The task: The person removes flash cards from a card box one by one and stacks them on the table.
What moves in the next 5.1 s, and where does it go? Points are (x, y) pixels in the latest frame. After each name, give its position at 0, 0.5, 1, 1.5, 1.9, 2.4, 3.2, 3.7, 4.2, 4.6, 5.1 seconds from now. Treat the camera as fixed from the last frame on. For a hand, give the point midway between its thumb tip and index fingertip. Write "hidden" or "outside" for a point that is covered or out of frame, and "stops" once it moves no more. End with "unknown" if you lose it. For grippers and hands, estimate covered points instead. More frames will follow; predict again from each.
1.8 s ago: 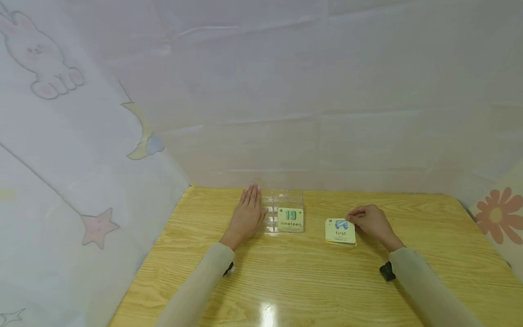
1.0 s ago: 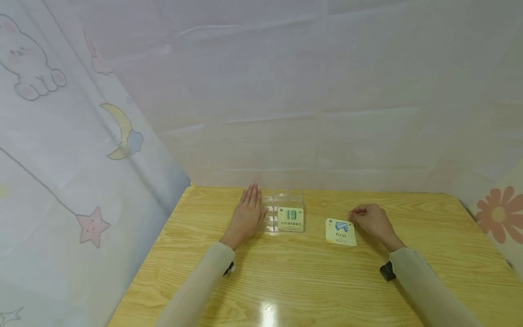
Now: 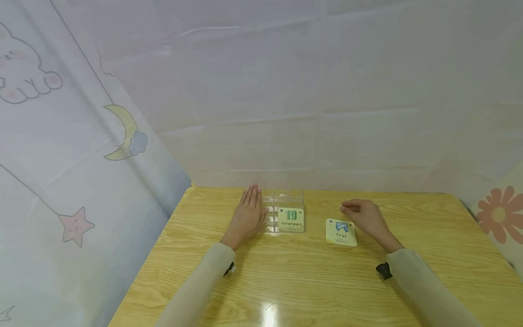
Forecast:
right hand: (348, 207) (338, 207) (327, 206) (313, 209) (302, 214) (297, 218) (297, 220) (296, 221) (296, 222) (297, 221) (300, 217)

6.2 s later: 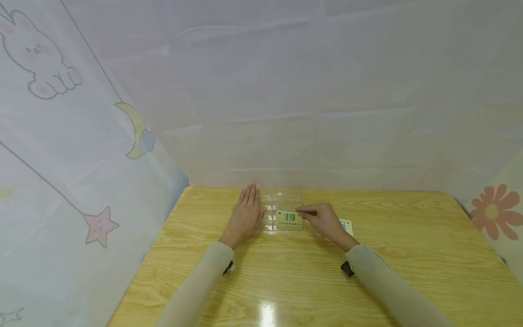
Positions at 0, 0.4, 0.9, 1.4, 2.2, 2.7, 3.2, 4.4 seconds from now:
yellow "nineteen" flash card: (289, 219) (289, 217) (291, 214) (301, 217) (328, 220) (336, 223) (339, 226) (341, 229)
right hand: (303, 214) (305, 212) (308, 208) (320, 208) (348, 210) (355, 212) (356, 214) (355, 219)

